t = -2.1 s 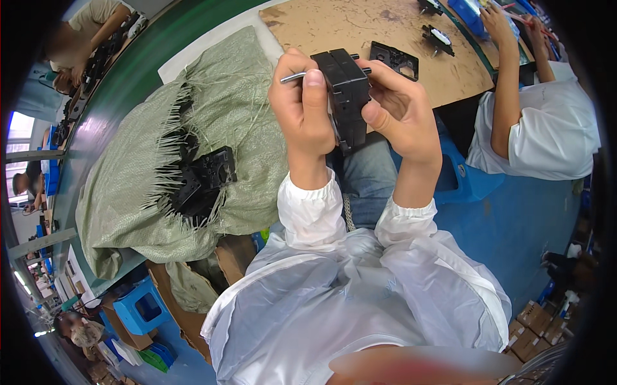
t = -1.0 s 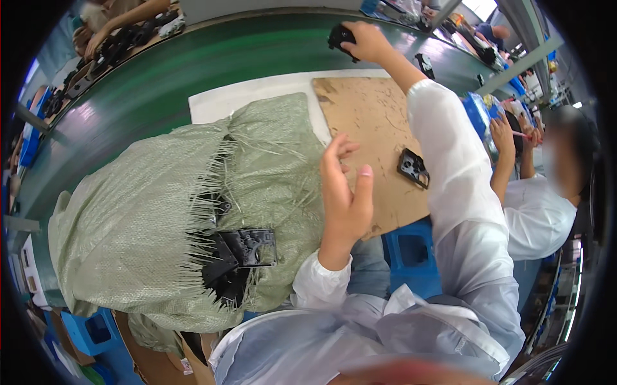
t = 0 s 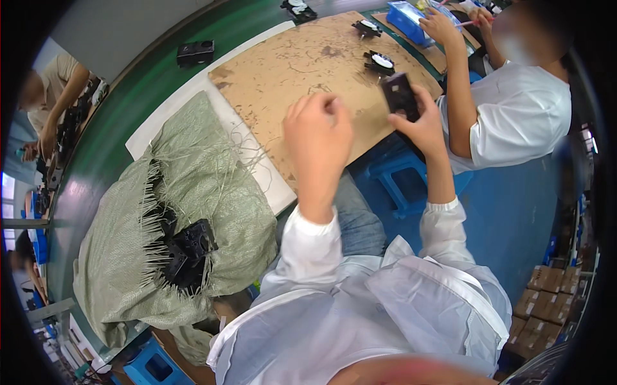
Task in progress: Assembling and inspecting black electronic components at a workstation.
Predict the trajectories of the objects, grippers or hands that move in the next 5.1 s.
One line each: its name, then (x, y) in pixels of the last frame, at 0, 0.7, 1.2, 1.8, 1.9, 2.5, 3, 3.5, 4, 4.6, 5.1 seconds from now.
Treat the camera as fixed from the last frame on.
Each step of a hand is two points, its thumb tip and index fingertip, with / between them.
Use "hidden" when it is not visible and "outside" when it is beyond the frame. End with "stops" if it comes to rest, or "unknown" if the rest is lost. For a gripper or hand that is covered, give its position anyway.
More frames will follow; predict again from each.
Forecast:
black plastic cover: (400, 96) (444, 138) (332, 125) (312, 126) (313, 127) (314, 128) (320, 125) (311, 131) (314, 122) (242, 45) (214, 42)
black mechanism with white gears: (379, 64) (375, 80) (284, 135) (290, 139) (291, 140) (293, 136) (301, 130) (298, 133) (291, 119) (233, 49) (215, 47)
left hand: (335, 103)/(331, 100) (371, 88)/(362, 88) (242, 116)/(258, 117) (248, 116)/(264, 119) (250, 115)/(265, 119) (257, 112)/(270, 115) (270, 108)/(282, 111) (269, 107)/(279, 110) (322, 133)/(303, 112) (257, 118)/(214, 113) (256, 120)/(247, 120)
right hand: (389, 118)/(400, 90) (428, 146)/(438, 123) (348, 117)/(325, 91) (320, 117)/(304, 90) (322, 117)/(305, 91) (324, 113)/(302, 92) (331, 104)/(306, 92) (323, 110)/(299, 97) (340, 94)/(322, 72) (254, 19)/(245, 23) (199, 36)/(207, 24)

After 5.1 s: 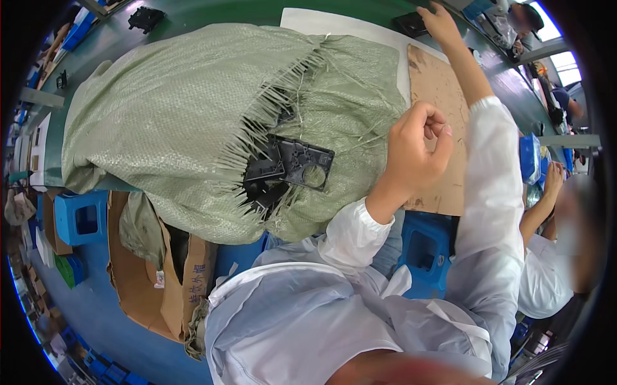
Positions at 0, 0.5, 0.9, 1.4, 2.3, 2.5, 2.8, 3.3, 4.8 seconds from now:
black plastic cover: (412, 23) (378, 13) (293, 3) stops
black plastic cover: hidden hidden hidden (273, 167) (273, 167) (267, 162) (314, 149) (506, 208) (463, 186)
black mechanism with white gears: hidden hidden (493, 154) (493, 154) (493, 154) (493, 154) (493, 154) (490, 148) (449, 178)
black plastic cover: hidden hidden hidden (300, 96) (364, 79) (374, 77) stops
black plastic cover: hidden hidden hidden (327, 148) (416, 110) stops
left hand: (438, 127)/(432, 120) (426, 118)/(422, 113) (425, 118)/(423, 114) (429, 116)/(425, 104) (444, 165)/(445, 154) (447, 159)/(444, 153) (447, 146)/(443, 143) (479, 154)/(474, 150) (441, 130)/(445, 134)
right hand: (408, 7)/(417, 5) (268, 196)/(236, 158) (253, 202)/(226, 150) (324, 112)/(292, 74) (323, 128)/(307, 85) (287, 177)/(275, 143) (320, 173)/(319, 118) (496, 220)/(525, 207) (489, 182)/(476, 144)

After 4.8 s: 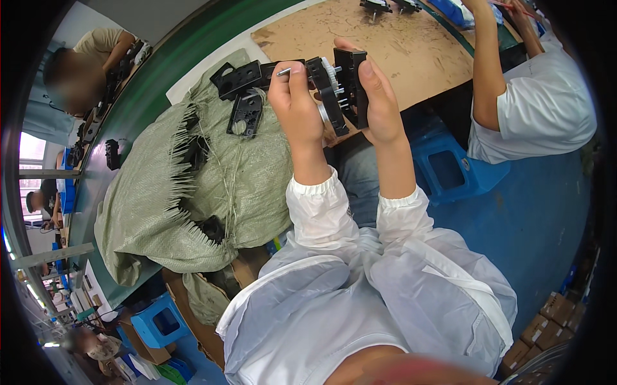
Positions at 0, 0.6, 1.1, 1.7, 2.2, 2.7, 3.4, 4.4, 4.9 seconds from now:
black plastic cover: (352, 87) (353, 88) (353, 88) (342, 93) (337, 72) (288, 68) (214, 20) stops
black mechanism with white gears: (326, 94) (333, 93) (335, 92) (329, 95) (319, 72) (276, 75) hidden hidden hidden
black plastic cover: (240, 78) (240, 78) (240, 78) (240, 78) (240, 78) (240, 78) (240, 78) (476, 81) (470, 74)
black mechanism with white gears: hidden hidden hidden (393, 33) (393, 33) hidden hidden (398, 34) (386, 50)
left hand: (293, 68)/(303, 66) (306, 63)/(314, 66) (310, 63)/(317, 66) (308, 65)/(316, 69) (352, 96)/(337, 75) (313, 89)/(289, 65) (268, 89)/(276, 87) (397, 48)/(394, 50) (382, 54)/(377, 55)
right hand: (364, 60)/(337, 45) (360, 58)/(333, 53) (360, 59)/(332, 57) (345, 62)/(323, 62) (377, 53)/(361, 41) (311, 27)/(298, 29) (250, 37)/(246, 22) (489, 108)/(488, 62) (477, 97)/(483, 64)

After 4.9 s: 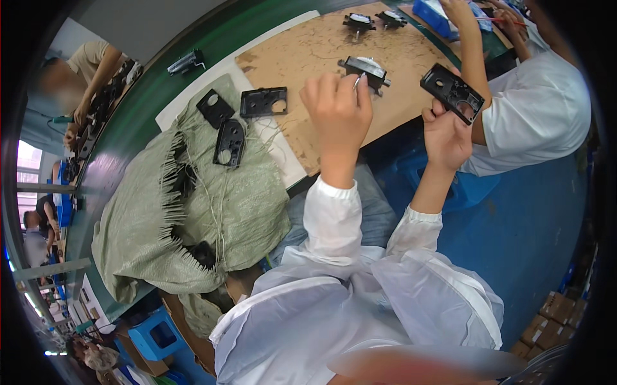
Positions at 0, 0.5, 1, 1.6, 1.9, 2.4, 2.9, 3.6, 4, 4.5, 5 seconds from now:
black plastic cover: (452, 93) (337, 92) (301, 122) (301, 123) (300, 121) (300, 122) (292, 124) (285, 108) (304, 122) (227, 41) (193, 60)
black mechanism with white gears: (364, 73) (267, 135) (288, 128) (292, 128) (292, 126) (294, 124) (292, 124) (273, 104) (299, 113) (242, 38) hidden
left hand: (360, 79)/(354, 80) (226, 113)/(243, 114) (245, 107)/(262, 110) (249, 106)/(267, 110) (251, 104)/(265, 106) (258, 102)/(270, 104) (256, 102)/(271, 104) (298, 119)/(278, 96) (312, 138)/(298, 103) (243, 125)/(222, 116) (245, 134)/(225, 126)
right hand: (459, 118)/(467, 81) (385, 96)/(368, 74) (331, 144)/(315, 65) (329, 150)/(307, 73) (330, 145)/(304, 75) (328, 138)/(302, 80) (315, 143)/(292, 85) (316, 127)/(326, 63) (347, 89)/(323, 81) (250, 4)/(253, 8) (243, 36)/(249, 21)

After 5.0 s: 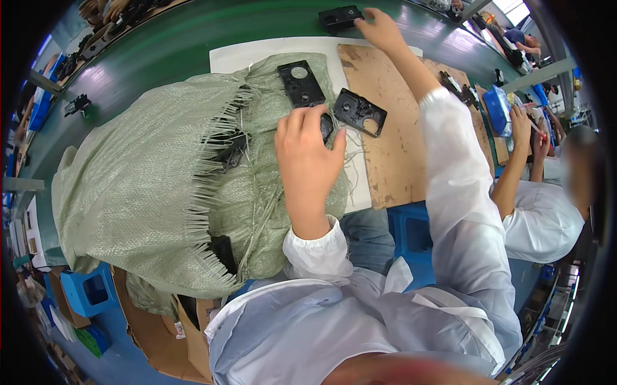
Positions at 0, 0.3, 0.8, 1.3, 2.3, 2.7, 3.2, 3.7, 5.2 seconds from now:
black plastic cover: (360, 113) (366, 106) (509, 197) (501, 207) (485, 212) (482, 212) (465, 203) (464, 212) (343, 12)
black mechanism with white gears: (469, 133) (469, 133) (469, 133) (468, 133) (417, 165) (425, 171) (418, 169) (419, 178) (337, 16)
left hand: (338, 132)/(324, 110) (341, 118)/(328, 103) (448, 141)/(442, 133) (459, 138)/(451, 132) (407, 120)/(410, 132) (420, 128)/(419, 135) (416, 131)/(413, 138) (418, 138)/(420, 140) (335, 137)/(310, 103)
right hand: (356, 23)/(366, 14) (355, 120)/(354, 76) (505, 178)/(506, 169) (504, 208)/(508, 185) (458, 159)/(452, 132) (464, 160)/(453, 133) (460, 153)/(434, 125) (461, 164)/(438, 130) (362, 2)/(364, 6)

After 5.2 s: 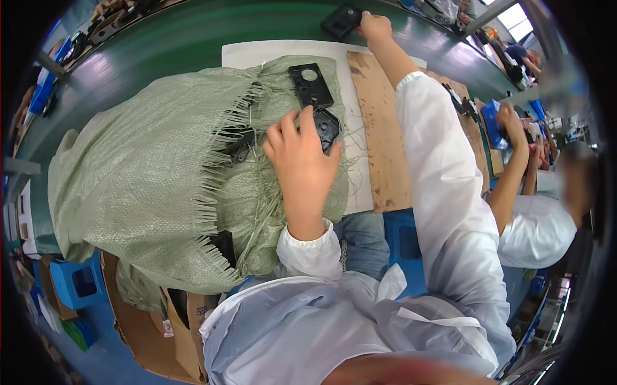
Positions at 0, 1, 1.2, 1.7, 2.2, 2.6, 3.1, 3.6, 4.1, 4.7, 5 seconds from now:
black plastic cover: (342, 22) (393, 47) stops
black plastic cover: (323, 129) (354, 145) (375, 160) (327, 120) (354, 143) (346, 134) (365, 151) (378, 157) (381, 172) (477, 191) (484, 195)
green woven sack: (188, 178) (188, 178) (188, 178) (188, 178) (210, 221) (229, 213) (345, 220) stops
left hand: (332, 142)/(310, 109) (350, 158)/(350, 119) (361, 172)/(371, 132) (254, 277)/(246, 275) (179, 279)/(175, 249) (115, 191)/(122, 150) (177, 244)/(184, 261) (377, 203)/(353, 168) (360, 187)/(350, 164) (455, 145)/(443, 139) (449, 140)/(441, 136)
right hand: (361, 13)/(362, 17) (387, 145)/(375, 122) (375, 155)/(359, 125) (352, 97)/(342, 87) (366, 129)/(361, 114) (361, 135)/(351, 115) (376, 148)/(373, 125) (373, 141)/(368, 119) (389, 147)/(384, 129) (486, 203)/(485, 182) (490, 210)/(494, 193)

